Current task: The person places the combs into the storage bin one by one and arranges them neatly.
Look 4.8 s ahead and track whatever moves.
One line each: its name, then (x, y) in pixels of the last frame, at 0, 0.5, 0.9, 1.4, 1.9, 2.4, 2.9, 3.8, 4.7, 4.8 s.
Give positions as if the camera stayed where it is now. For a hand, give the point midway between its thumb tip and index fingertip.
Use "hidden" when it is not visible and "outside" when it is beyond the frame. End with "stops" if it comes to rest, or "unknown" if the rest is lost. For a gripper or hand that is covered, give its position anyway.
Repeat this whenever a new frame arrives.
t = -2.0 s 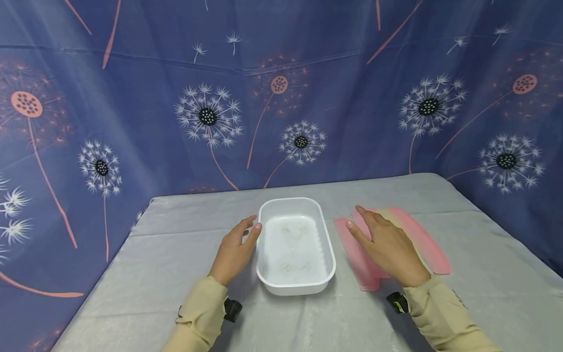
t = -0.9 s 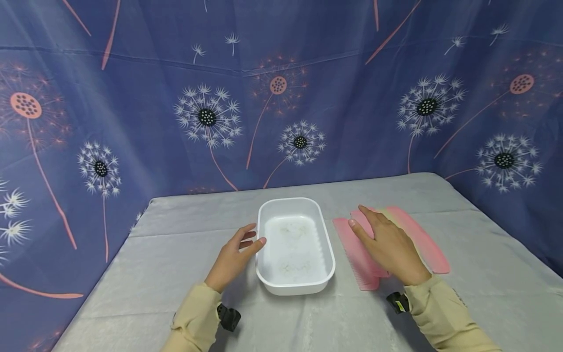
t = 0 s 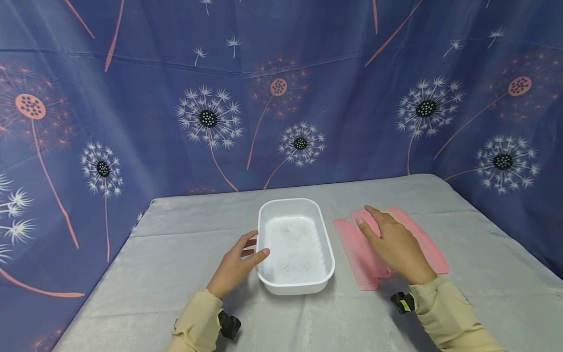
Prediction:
right hand: (369, 213) (373, 213) (379, 213) (384, 213) (389, 210) (392, 211) (397, 211) (400, 212) stops

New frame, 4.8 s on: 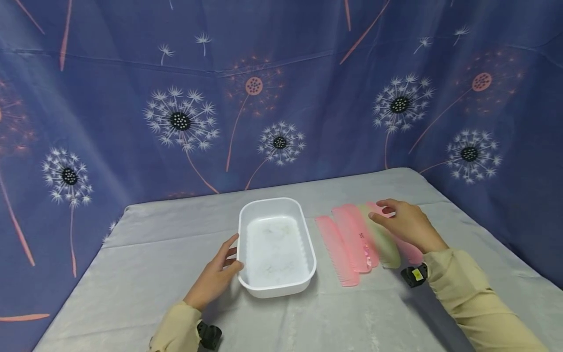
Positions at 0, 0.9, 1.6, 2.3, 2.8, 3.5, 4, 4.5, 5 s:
right hand: (380, 210) (369, 225) (367, 226) (362, 233) (361, 235) (358, 237) (358, 236) (356, 243) (356, 238)

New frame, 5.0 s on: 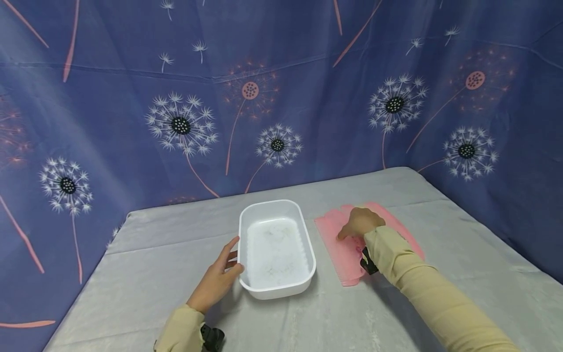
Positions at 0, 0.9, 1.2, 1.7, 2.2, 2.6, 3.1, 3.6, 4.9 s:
pink comb with floral print: (344, 244) (343, 243) (343, 241) (341, 234) (338, 227) (333, 224) (315, 220) (293, 224) (269, 240)
right hand: (352, 237) (351, 233) (352, 231) (351, 226) (345, 219) (343, 214) (322, 210) (300, 214) (277, 227)

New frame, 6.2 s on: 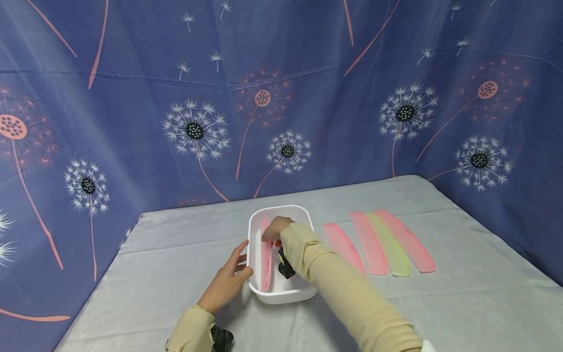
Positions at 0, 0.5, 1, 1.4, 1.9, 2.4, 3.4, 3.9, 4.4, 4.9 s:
right hand: (272, 244) (270, 246) (277, 245) (277, 245) (278, 244) (273, 239) (282, 221) (295, 210) (312, 205) (325, 207)

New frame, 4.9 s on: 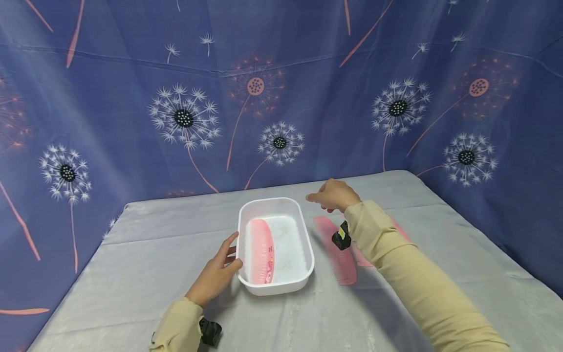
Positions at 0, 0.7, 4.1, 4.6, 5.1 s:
right hand: (318, 201) (334, 208) unknown

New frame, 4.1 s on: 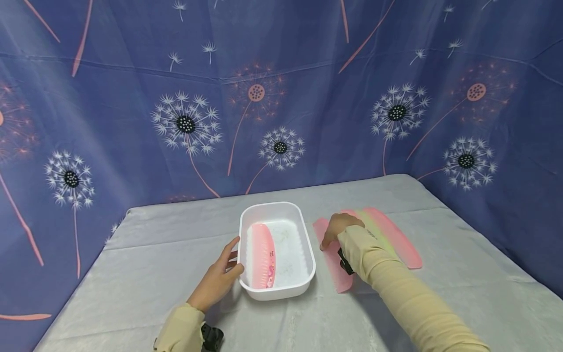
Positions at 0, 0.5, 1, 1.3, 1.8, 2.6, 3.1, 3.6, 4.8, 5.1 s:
plain pink comb: hidden hidden hidden (329, 251) (328, 239) (328, 223) (316, 216) (301, 221) (287, 241) (286, 243)

